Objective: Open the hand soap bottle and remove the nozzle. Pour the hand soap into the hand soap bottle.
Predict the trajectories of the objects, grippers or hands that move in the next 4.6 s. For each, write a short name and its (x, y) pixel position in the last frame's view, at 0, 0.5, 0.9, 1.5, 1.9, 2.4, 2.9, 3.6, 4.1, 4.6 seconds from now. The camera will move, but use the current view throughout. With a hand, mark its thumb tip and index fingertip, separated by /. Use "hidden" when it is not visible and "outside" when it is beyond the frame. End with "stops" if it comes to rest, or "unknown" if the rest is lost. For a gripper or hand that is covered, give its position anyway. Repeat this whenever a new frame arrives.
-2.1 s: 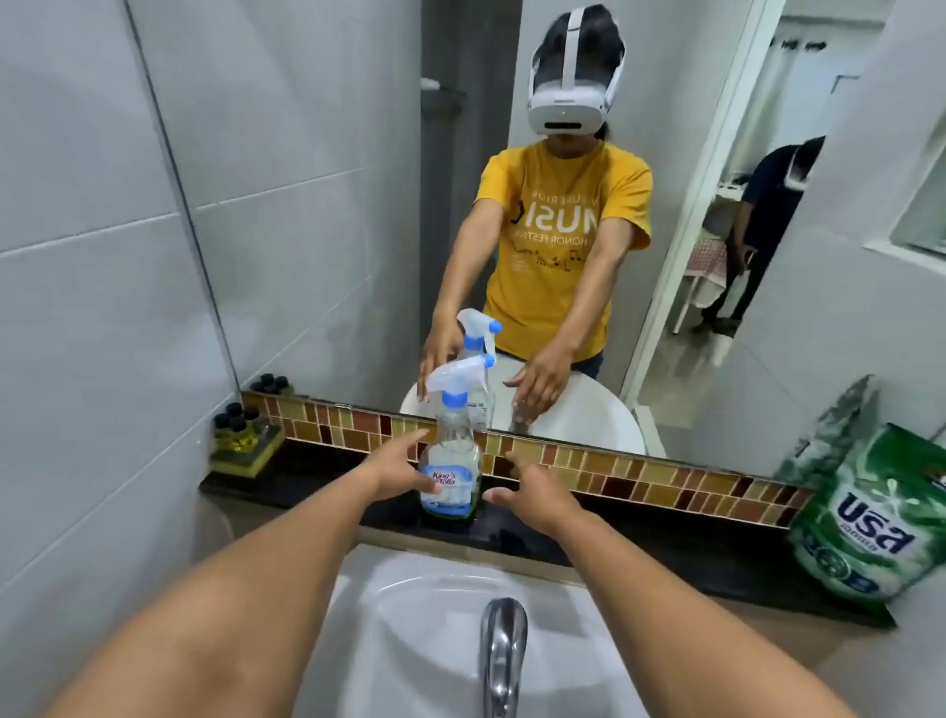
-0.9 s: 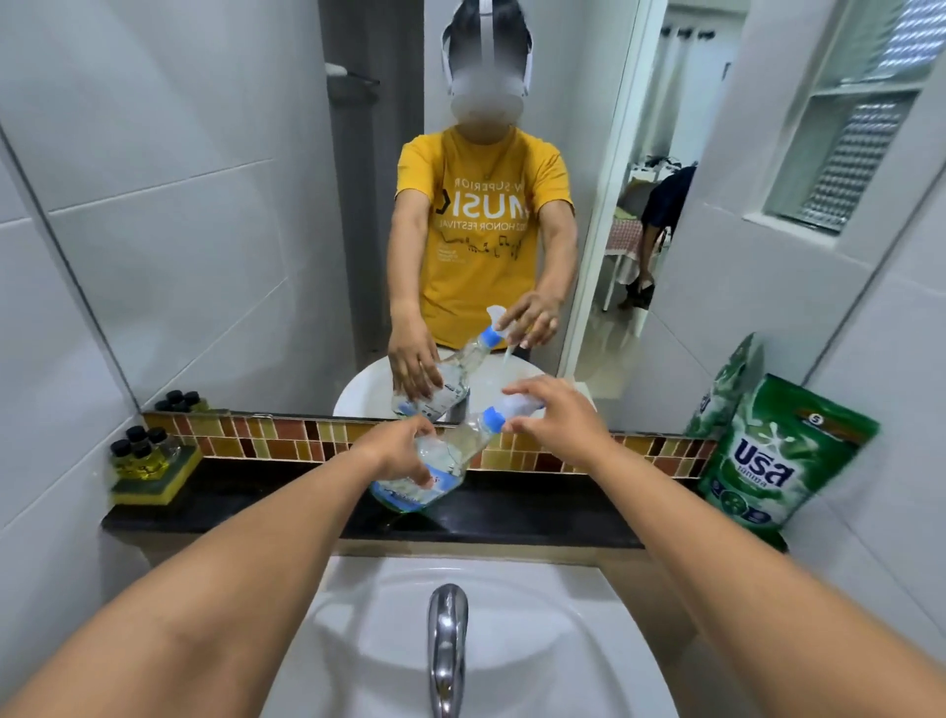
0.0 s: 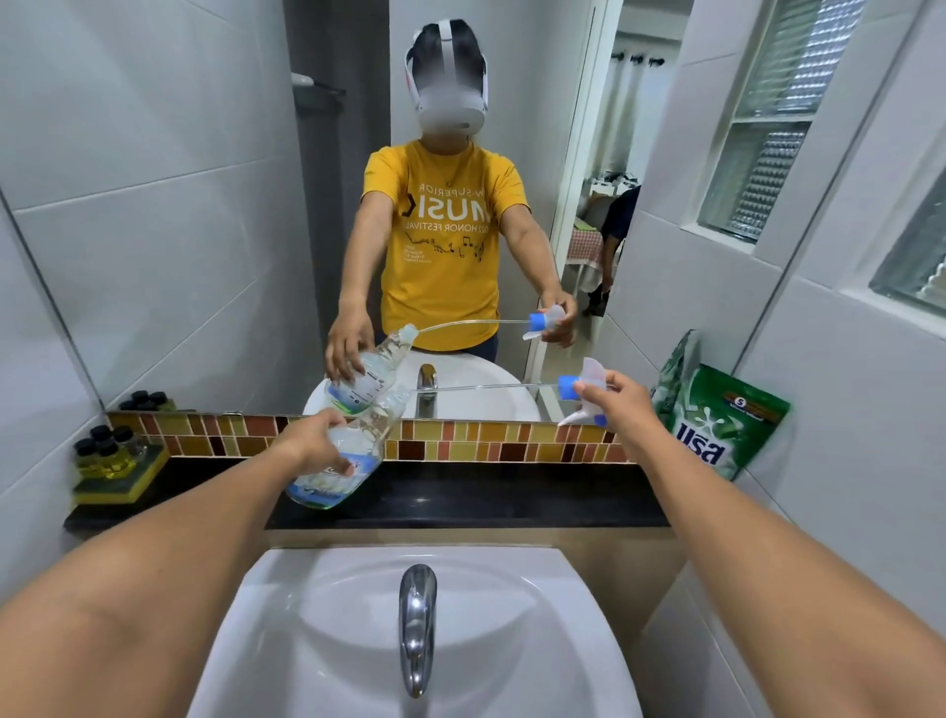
clear plastic bottle with blue label: (349, 456) (359, 452) (388, 455) (389, 460) stops
white and blue spray nozzle: (587, 388) (569, 423) (510, 455) (481, 472) (475, 476) stops
green soap refill pouch: (718, 428) (718, 428) (718, 428) (718, 428) (718, 428) (718, 428) (718, 428) (718, 428) (712, 438) (693, 453)
left hand: (353, 473)/(342, 425) (373, 466)/(349, 432) (392, 472)/(380, 442) (387, 474)/(382, 441) (384, 473)/(379, 430) (373, 468)/(360, 437) (365, 440)/(347, 417) (652, 473)/(634, 443) (687, 458)/(663, 421) (657, 458)/(650, 445)
right hand: (575, 385)/(583, 383) (559, 416)/(568, 416) (511, 450)/(513, 455) (483, 467)/(489, 465) (486, 472)/(496, 458) (421, 472)/(433, 441) (452, 461)/(462, 444) (710, 476)/(724, 469) (732, 470)/(752, 459) (725, 470)/(722, 476)

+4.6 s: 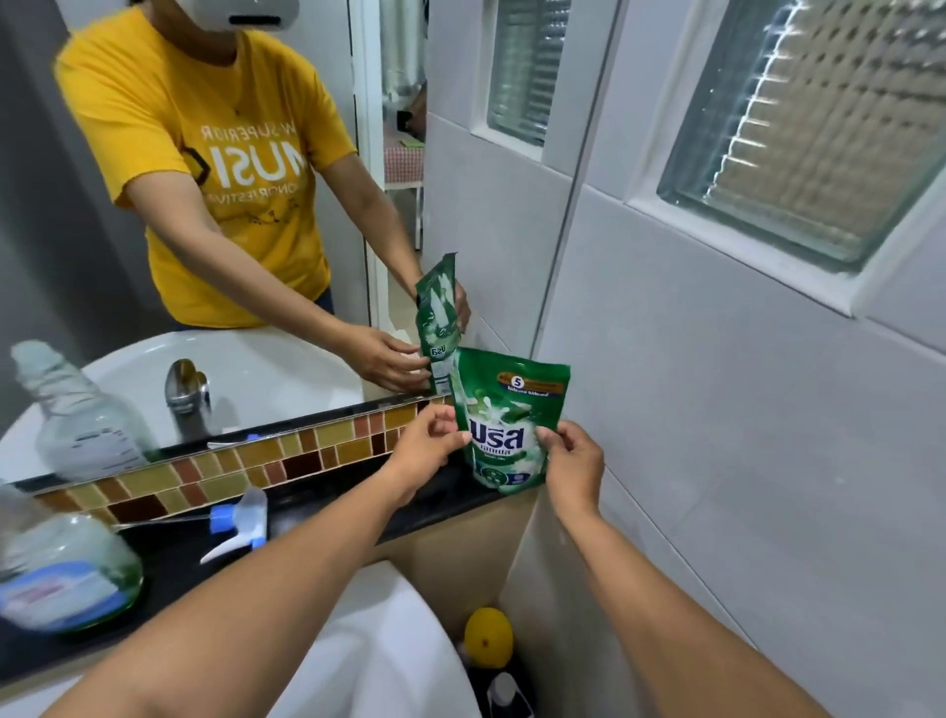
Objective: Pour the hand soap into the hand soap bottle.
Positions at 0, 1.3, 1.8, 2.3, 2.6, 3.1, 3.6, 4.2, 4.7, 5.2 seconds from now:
green soap refill pouch: (506, 422) (273, 393) (166, 396) (158, 408) (141, 400) (130, 388) (125, 375) (128, 368) (125, 364) (123, 356)
left hand: (468, 437)/(460, 420) (220, 209)/(204, 204) outside outside outside outside outside outside outside outside
right hand: (540, 433)/(537, 443) (343, 506)/(338, 501) (280, 461)/(295, 437) (272, 439)/(298, 400) (255, 427)/(287, 392) (243, 397)/(279, 361) (230, 376)/(276, 338) (231, 360)/(279, 318) (229, 353)/(283, 311) (226, 348)/(280, 302)

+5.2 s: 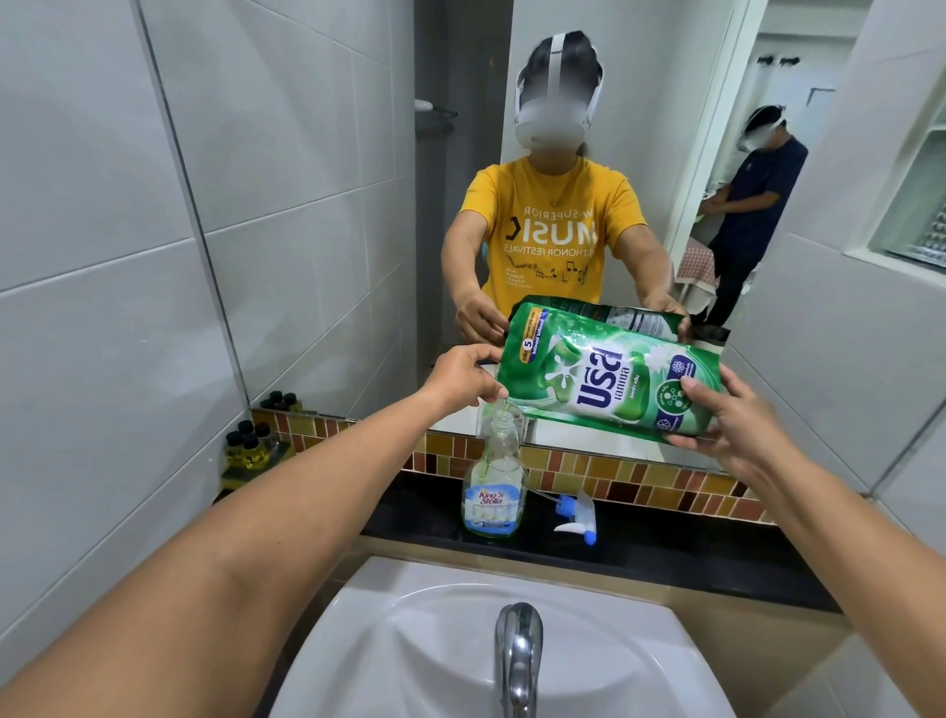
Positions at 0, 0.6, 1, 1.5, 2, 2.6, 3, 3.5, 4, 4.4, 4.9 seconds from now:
green soap refill pouch: (606, 375) (605, 372) (605, 370) (602, 368) (602, 367) (602, 366) (604, 364) (601, 362) stops
right hand: (680, 386)/(703, 365) (680, 379)/(702, 356) (680, 377)/(707, 354) (675, 373)/(697, 350) (676, 370)/(699, 344) (679, 367)/(703, 342) (676, 365)/(700, 339) (675, 360)/(699, 334) (676, 354)/(700, 328) (677, 352)/(699, 326) (676, 347)/(698, 316)

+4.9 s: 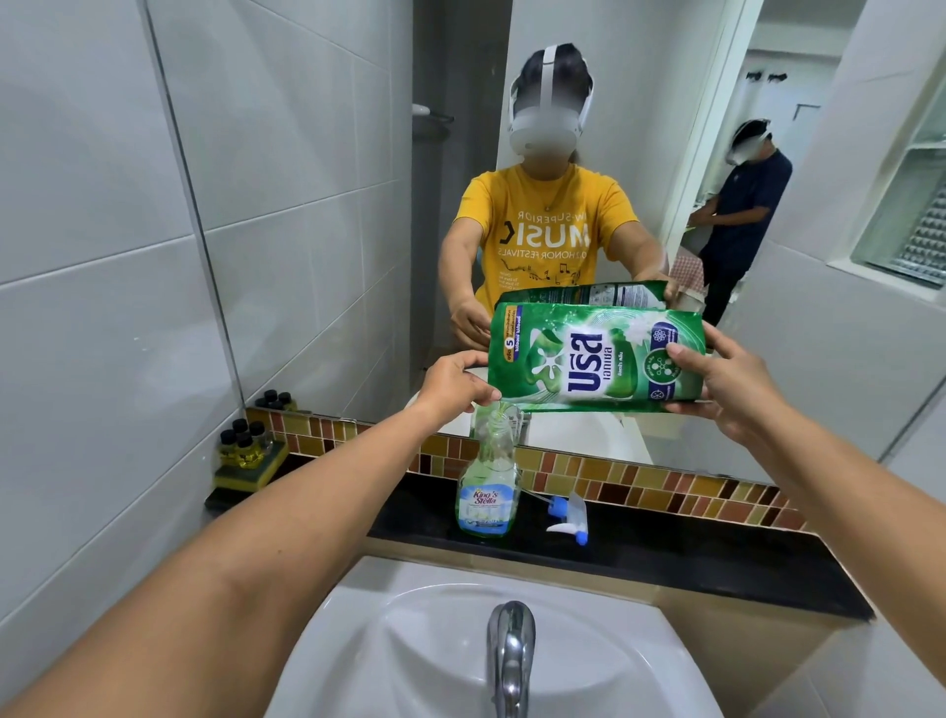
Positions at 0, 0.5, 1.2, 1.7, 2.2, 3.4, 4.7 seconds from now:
green soap refill pouch: (594, 358) (594, 356) (593, 353) (590, 353) (588, 352) (584, 347) (577, 343)
right hand: (668, 351)/(689, 322) (667, 346)/(687, 317) (666, 341)/(684, 311) (664, 338)/(683, 307) (658, 335)/(679, 301) (652, 325)/(672, 287) (644, 316)/(664, 281)

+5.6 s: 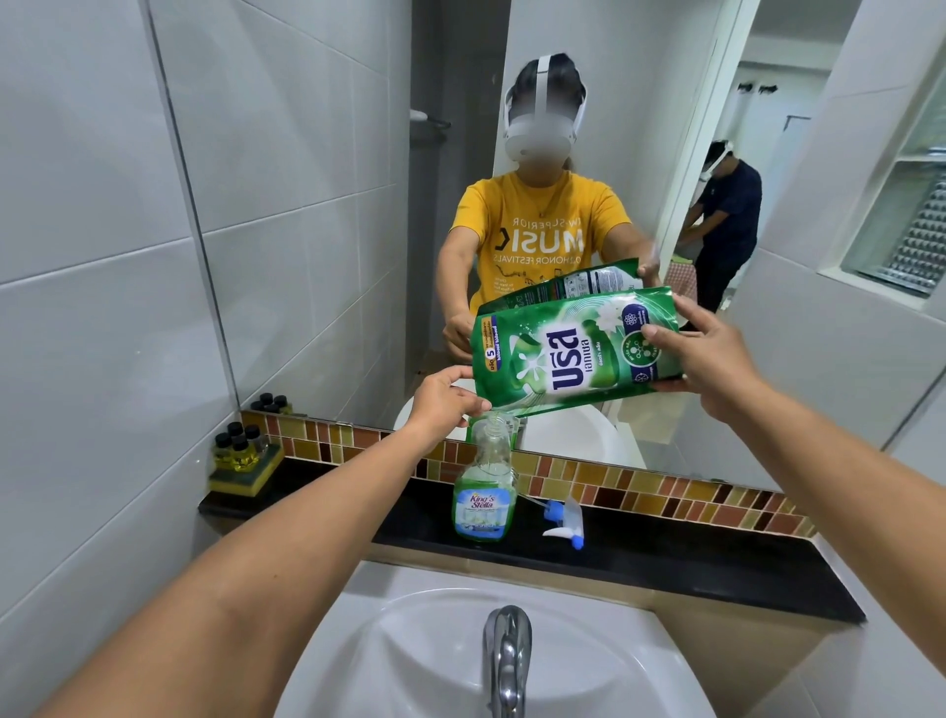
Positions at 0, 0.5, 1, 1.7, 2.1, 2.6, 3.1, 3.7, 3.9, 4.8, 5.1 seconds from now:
green soap refill pouch: (576, 352) (581, 368) (592, 393) (623, 420) (646, 437) (682, 535) (779, 525) (844, 524) stops
left hand: (484, 408)/(481, 379) (486, 408)/(479, 377) (491, 407)/(492, 385) (530, 408)/(531, 388) (610, 368)/(603, 370) (680, 449)/(678, 448) (714, 507)/(717, 494) (780, 488)/(781, 490) (783, 487)/(787, 488) (788, 508)/(766, 485) (738, 525)/(720, 497)
right hand: (643, 329)/(664, 294) (651, 353)/(671, 326) (665, 411)/(687, 390) (693, 458)/(708, 442) (700, 495)/(729, 482) (746, 506)/(744, 505) (866, 495)/(867, 491) outside outside (910, 539)/outside (853, 550)/(885, 528)

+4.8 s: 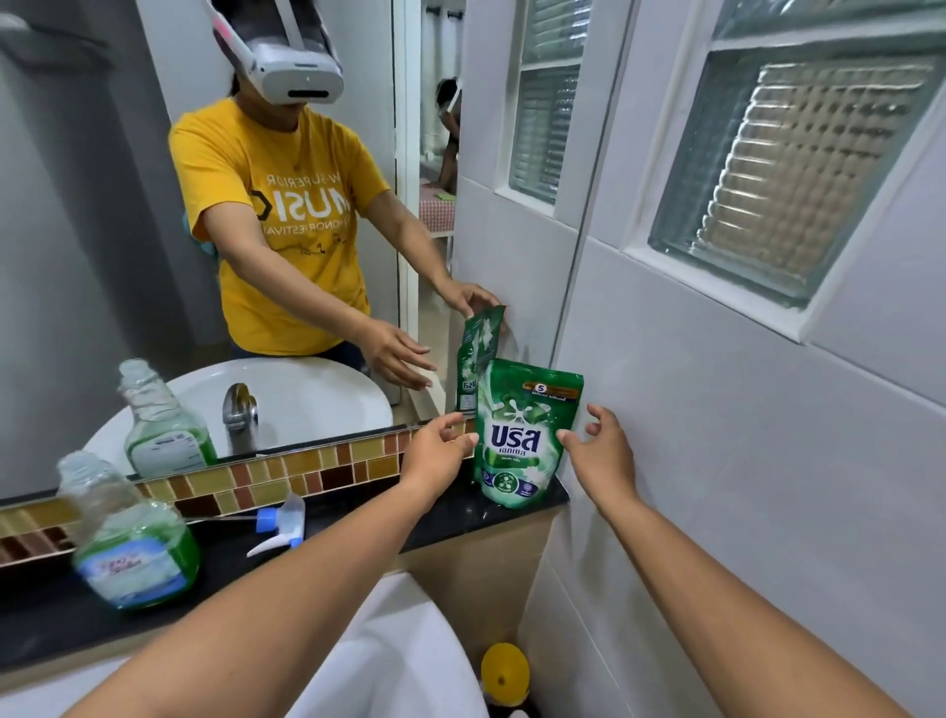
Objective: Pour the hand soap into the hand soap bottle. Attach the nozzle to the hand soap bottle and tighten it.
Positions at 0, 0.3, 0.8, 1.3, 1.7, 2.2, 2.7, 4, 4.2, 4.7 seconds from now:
clear plastic bottle with blue label: (130, 542) (130, 542) (130, 542) (130, 542) (128, 540) (131, 542) (126, 545) (108, 546) (112, 546) (137, 548)
white and blue spray nozzle: (284, 523) (284, 523) (284, 523) (284, 523) (281, 516) (281, 518) (306, 469) (368, 362) (359, 367) (221, 433)
left hand: (475, 435)/(462, 417) (417, 476)/(407, 450) (151, 618)/(139, 585) (92, 604)/(61, 528) (129, 574)/(127, 518) (133, 568)/(131, 514) (141, 564)/(135, 515) (126, 559)/(113, 506) (130, 562)/(117, 504) (144, 572)/(144, 505)
right hand: (561, 430)/(590, 405) (513, 462)/(538, 429) (244, 541)/(271, 502) (235, 538)/(276, 500) (261, 524)/(303, 489) (249, 541)/(291, 484) (281, 489)/(299, 439) (344, 380)/(367, 319) (334, 390)/(353, 324) (209, 452)/(192, 393)

